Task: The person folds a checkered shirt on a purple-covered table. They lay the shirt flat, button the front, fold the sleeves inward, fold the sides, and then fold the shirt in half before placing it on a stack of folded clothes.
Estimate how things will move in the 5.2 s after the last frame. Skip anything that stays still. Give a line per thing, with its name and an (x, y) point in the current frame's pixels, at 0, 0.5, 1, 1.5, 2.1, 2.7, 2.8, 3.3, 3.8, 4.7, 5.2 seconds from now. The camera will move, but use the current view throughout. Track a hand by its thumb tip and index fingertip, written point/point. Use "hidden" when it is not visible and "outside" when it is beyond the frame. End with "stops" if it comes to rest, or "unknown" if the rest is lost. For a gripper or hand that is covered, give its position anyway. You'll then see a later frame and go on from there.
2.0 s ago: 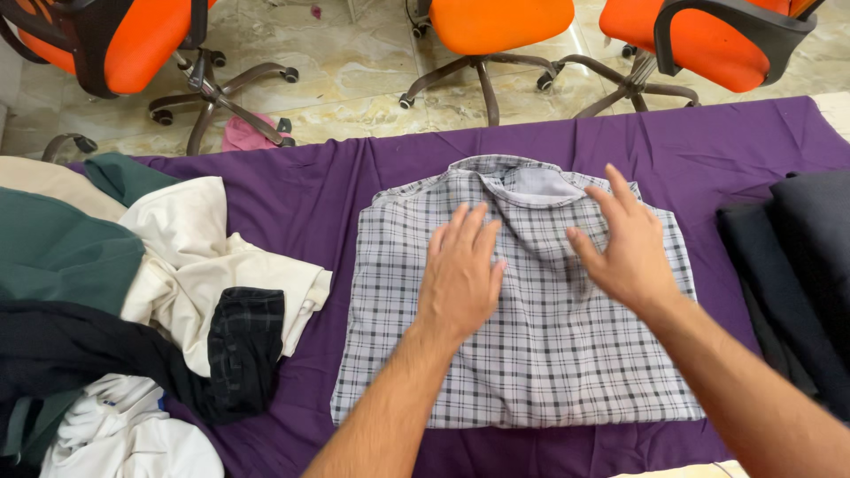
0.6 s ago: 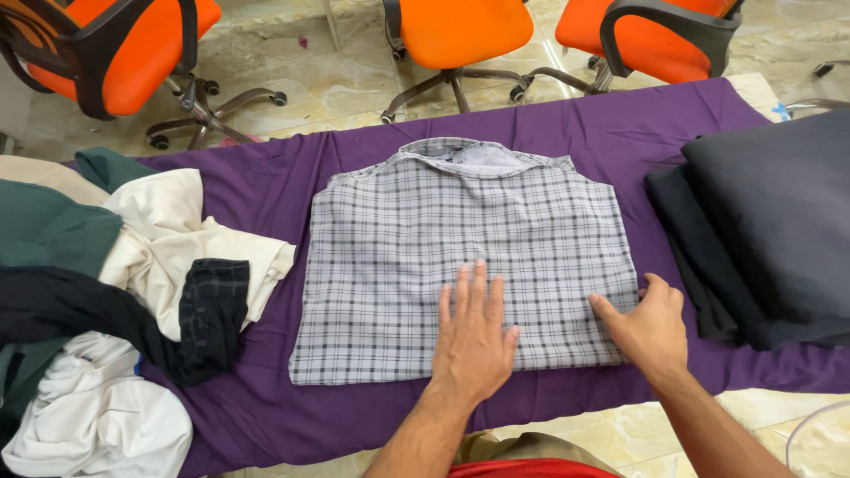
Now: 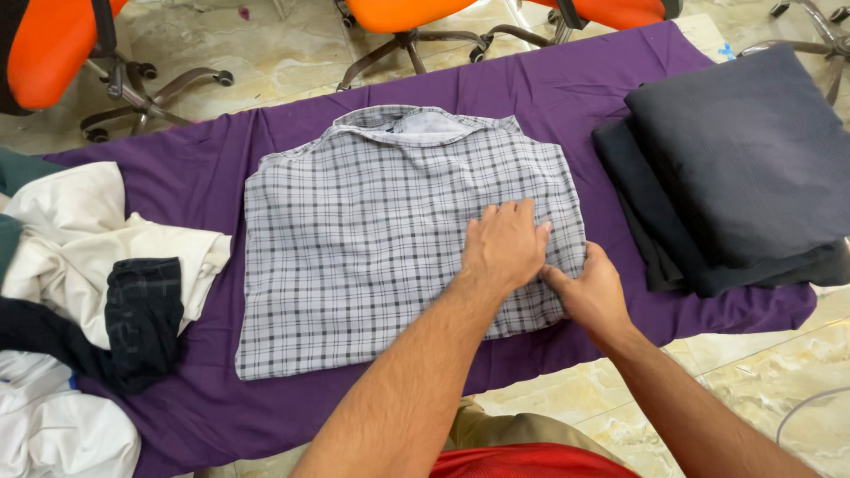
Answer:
grey checkered shirt: (412, 242) (372, 250) (362, 243) (373, 239) (351, 248) (360, 262) (364, 258) (368, 260) (356, 255) (372, 236) (410, 234)
left hand: (550, 230)/(525, 212) (519, 191)/(491, 139) (421, 156)/(412, 134) (382, 184)/(344, 164) (384, 270)/(351, 233) (308, 297)/(246, 273) (306, 286)/(248, 264) (315, 264)/(271, 242) (304, 310)/(308, 308) (319, 172)/(322, 172) (411, 156)/(372, 132)
right hand: (544, 269)/(566, 253) (501, 290)/(496, 242) (439, 317)/(433, 262) (406, 349)/(379, 302) (386, 331)/(384, 273) (338, 372)/(323, 328) (307, 408)/(302, 358) (291, 396)/(301, 371) (256, 408)/(293, 329) (302, 347)/(310, 305) (455, 331)/(449, 309)

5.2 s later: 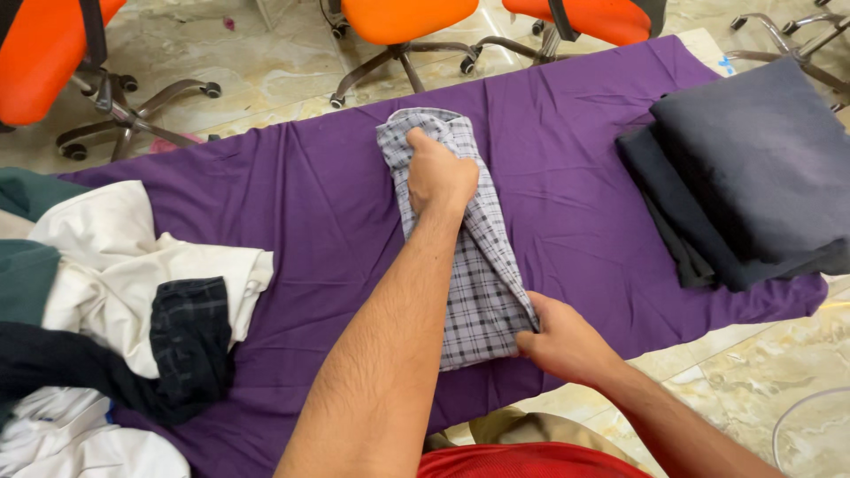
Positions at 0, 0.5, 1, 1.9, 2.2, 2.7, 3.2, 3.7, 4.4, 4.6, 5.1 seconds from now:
grey checkered shirt: (462, 242) (473, 235) (482, 241) (484, 235) (485, 237) (481, 237) (475, 236) (464, 184) (457, 173) (454, 174) (450, 179)
left hand: (461, 164)/(417, 140) (485, 245)/(478, 202) (491, 261)/(484, 222) (534, 350)/(523, 291) (536, 362)/(535, 309) (430, 295)/(450, 256) (431, 311)/(453, 250) (442, 205)/(435, 216) (424, 164)/(419, 200) (419, 166)/(390, 177) (424, 168)/(391, 156)
right hand: (521, 337)/(507, 315) (516, 313)/(543, 282) (490, 242)/(520, 185) (492, 172)/(482, 172) (499, 186)/(504, 159) (526, 243)/(477, 221) (516, 253)/(469, 240) (504, 210)/(485, 190) (488, 150)/(491, 181) (486, 153)/(506, 142) (444, 167)/(450, 136)

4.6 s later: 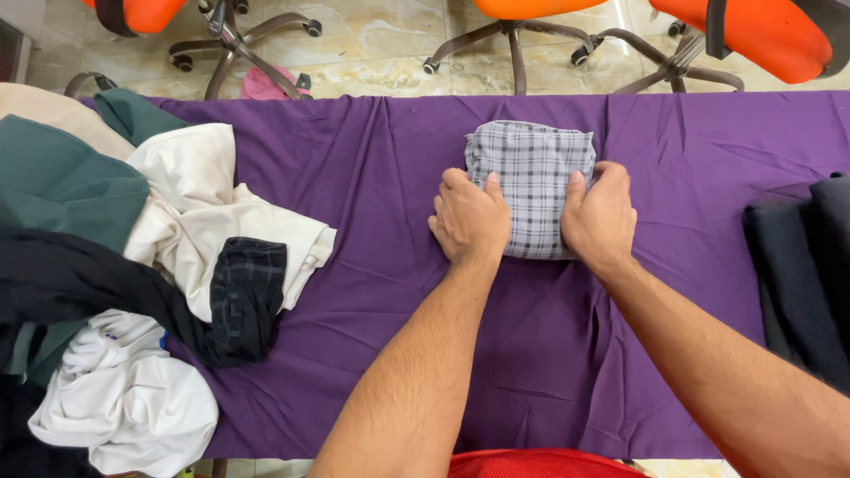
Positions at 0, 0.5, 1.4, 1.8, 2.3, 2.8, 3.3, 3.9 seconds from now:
grey checkered shirt: (531, 189) (525, 192) (546, 233) (527, 306) (685, 285) outside outside outside
left hand: (497, 174)/(461, 177) (501, 176)/(467, 154) (521, 200)/(503, 213) (504, 272)/(500, 273) (653, 242)/(642, 230) outside/(817, 194) outside outside
right hand: (575, 174)/(601, 165) (523, 178)/(538, 144) (573, 203)/(542, 220) (554, 295)/(536, 284) (728, 269)/(722, 235) outside outside outside

